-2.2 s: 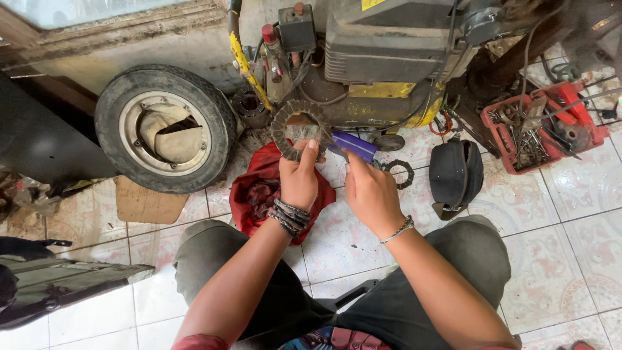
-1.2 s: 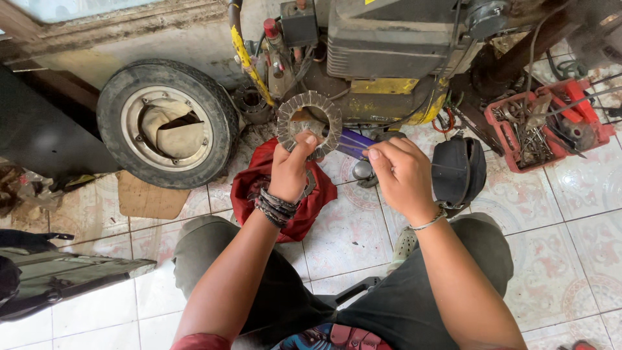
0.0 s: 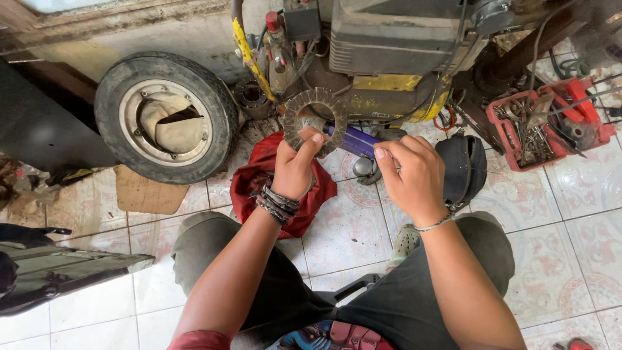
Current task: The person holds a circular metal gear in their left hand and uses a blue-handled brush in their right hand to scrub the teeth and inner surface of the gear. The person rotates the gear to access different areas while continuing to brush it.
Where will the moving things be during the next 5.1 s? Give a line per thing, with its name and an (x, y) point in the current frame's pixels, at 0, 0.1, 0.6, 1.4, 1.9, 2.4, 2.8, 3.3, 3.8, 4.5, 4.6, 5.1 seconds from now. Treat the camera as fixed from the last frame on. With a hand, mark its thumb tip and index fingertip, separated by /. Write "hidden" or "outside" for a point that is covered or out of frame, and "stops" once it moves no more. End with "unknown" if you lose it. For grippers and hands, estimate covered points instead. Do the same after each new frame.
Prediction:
toothed metal clutch ring: (315, 122) (315, 122) (320, 127) (323, 130) (327, 129) (321, 127) (322, 126) (327, 130) (320, 124) (326, 128) (324, 128) (314, 122)
thin flat metal blade: (361, 141) (361, 141) (359, 141) (365, 139) (365, 138) (369, 131) (374, 131) (369, 132) (395, 137) (358, 135) (356, 136) (360, 132)
left hand: (315, 138)/(324, 150) (316, 137)/(325, 151) (321, 141)/(327, 155) (324, 142)/(330, 158) (327, 140)/(335, 153) (326, 139)/(335, 147) (324, 136)/(337, 141) (325, 146)/(332, 154) (323, 137)/(334, 144) (330, 139)/(336, 148) (326, 138)/(335, 146) (320, 135)/(329, 135)
right hand: (380, 149)/(377, 149) (380, 148)/(377, 149) (374, 150)/(373, 151) (391, 144)/(369, 147) (382, 145)/(374, 137) (386, 144)/(372, 138) (386, 143)/(371, 139) (386, 143)/(374, 135) (397, 144)/(379, 136) (372, 145)/(362, 138) (369, 147)/(360, 139) (370, 149)/(357, 144)

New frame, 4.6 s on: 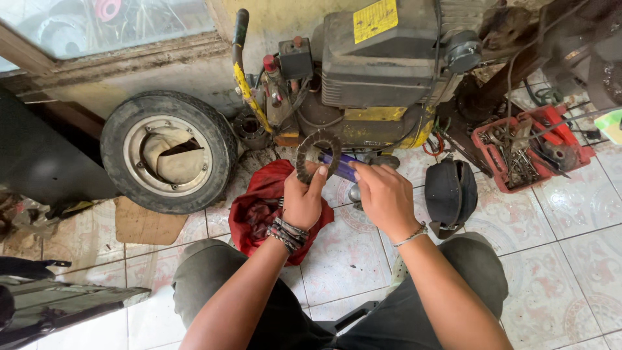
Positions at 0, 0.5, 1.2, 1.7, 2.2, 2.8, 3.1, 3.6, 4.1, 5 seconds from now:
toothed metal clutch ring: (319, 157) (310, 152) (324, 162) (319, 158) (320, 157) (316, 151) (313, 158) (300, 154) (291, 154) (296, 151)
thin flat metal blade: (348, 164) (351, 161) (352, 162) (366, 159) (380, 170) (362, 157) (367, 173) (372, 148) (334, 169) (330, 167)
left hand: (320, 167)/(329, 174) (315, 164)/(324, 164) (325, 179)/(331, 186) (323, 170)/(332, 173) (319, 174)/(327, 177) (320, 164)/(328, 165) (319, 173)/(329, 178) (314, 171)/(323, 165) (319, 170)/(323, 165) (321, 167)/(324, 163)
right hand: (361, 174)/(352, 167) (361, 176)/(349, 171) (360, 172)/(357, 169) (374, 169)/(358, 160) (387, 174)/(371, 162) (384, 169)/(370, 157) (380, 176)/(375, 175) (387, 183)/(368, 160) (358, 207)/(338, 172) (359, 203)/(334, 173)

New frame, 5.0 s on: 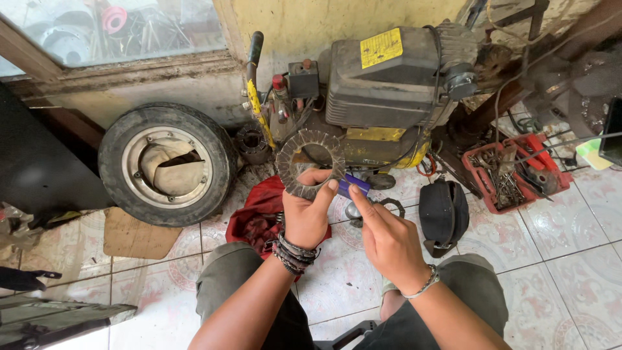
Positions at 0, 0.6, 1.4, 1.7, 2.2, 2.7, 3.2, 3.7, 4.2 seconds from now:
toothed metal clutch ring: (310, 163) (305, 162) (312, 163) (310, 165) (317, 169) (310, 166) (301, 161) (307, 163) (324, 175)
left hand: (334, 179)/(337, 175) (324, 177)/(329, 173) (335, 181)/(338, 176) (332, 181)/(335, 178) (338, 183)/(341, 179) (332, 181)/(335, 176) (325, 177)/(328, 174) (329, 179)/(332, 175) (344, 190)/(347, 189)

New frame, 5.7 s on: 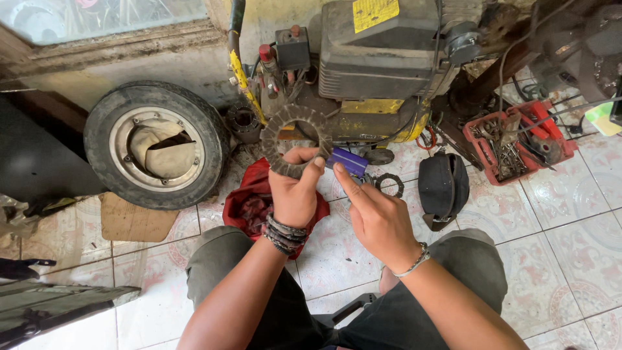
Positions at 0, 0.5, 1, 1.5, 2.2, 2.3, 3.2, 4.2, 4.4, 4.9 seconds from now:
toothed metal clutch ring: (296, 140) (289, 141) (295, 135) (312, 142) (319, 147) (315, 146) (304, 140) stops
thin flat metal blade: (330, 158) (329, 159) (354, 164) (354, 165) (352, 167) (358, 171) (361, 165) (343, 152) stops
left hand: (322, 157)/(325, 156) (315, 156)/(319, 156) (317, 156)/(322, 156) (328, 173)/(329, 173) (331, 175)/(334, 175) (328, 174)/(331, 173) (322, 161)/(327, 158) (324, 158)/(328, 152) (321, 153)/(324, 146) (326, 154)/(327, 148)
right hand: (360, 197)/(335, 167) (358, 197)/(334, 167) (374, 192)/(364, 154) (384, 182)/(365, 171) (384, 185)/(368, 175) (387, 185)/(373, 175) (388, 182)/(371, 158) (381, 184)/(356, 158) (382, 185)/(353, 159) (381, 189)/(353, 161)

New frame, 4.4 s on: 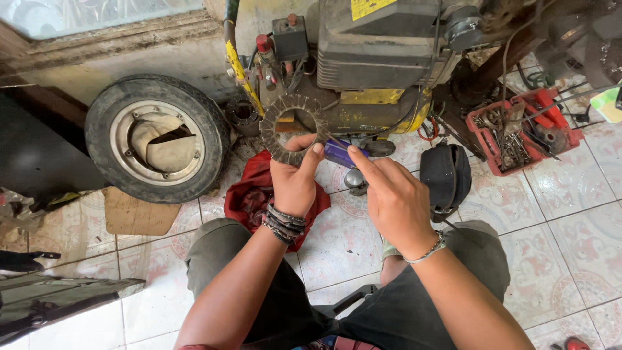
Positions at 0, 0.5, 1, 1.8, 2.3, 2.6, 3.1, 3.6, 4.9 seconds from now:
toothed metal clutch ring: (294, 129) (297, 132) (283, 122) (302, 127) (317, 135) (313, 134) (299, 136) (307, 134) (292, 130)
thin flat metal blade: (338, 143) (338, 145) (342, 147) (367, 147) (432, 157) (369, 145) (339, 155) (335, 151) (332, 161)
left hand: (318, 143)/(321, 137) (322, 145)/(324, 138) (308, 137)/(310, 131) (309, 143)/(327, 138) (336, 148)/(338, 155) (332, 148)/(336, 145) (329, 149)/(329, 143) (332, 153)/(331, 150) (318, 147)/(319, 140)
right hand: (380, 176)/(350, 149) (379, 180)/(350, 151) (384, 181)/(357, 152) (393, 165)/(375, 144) (444, 185)/(452, 167) (378, 178)/(381, 148) (353, 180)/(343, 156) (348, 179)/(338, 156) (346, 184)/(334, 160)

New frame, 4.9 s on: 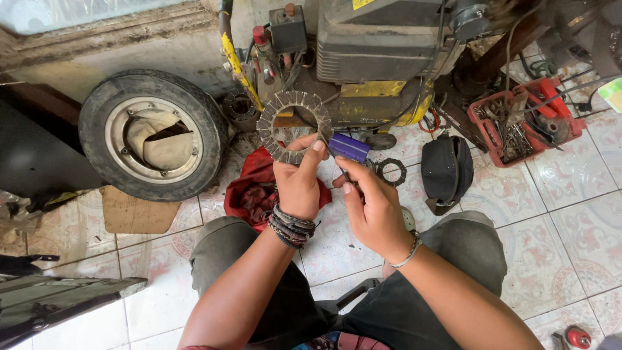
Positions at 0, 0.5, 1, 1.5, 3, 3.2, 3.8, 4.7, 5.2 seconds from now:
toothed metal clutch ring: (294, 126) (297, 128) (305, 132) (291, 127) (299, 132) (302, 132) (313, 139) (298, 132) (304, 132)
thin flat metal blade: (335, 158) (335, 157) (336, 152) (330, 153) (326, 140) (328, 139) (331, 134) (333, 146) (326, 129)
left hand: (321, 144)/(321, 136) (325, 146)/(327, 142) (331, 147)/(331, 143) (321, 143)/(322, 141) (328, 146)/(329, 146) (333, 150)/(334, 147) (340, 153)/(341, 150) (324, 145)/(327, 144) (330, 145)/(331, 142)
right hand: (351, 181)/(338, 158) (352, 181)/(337, 158) (354, 179)/(340, 154) (350, 181)/(335, 157) (352, 178)/(337, 155) (354, 177)/(340, 152) (353, 167)/(337, 142) (349, 175)/(334, 150) (347, 167)/(331, 141)

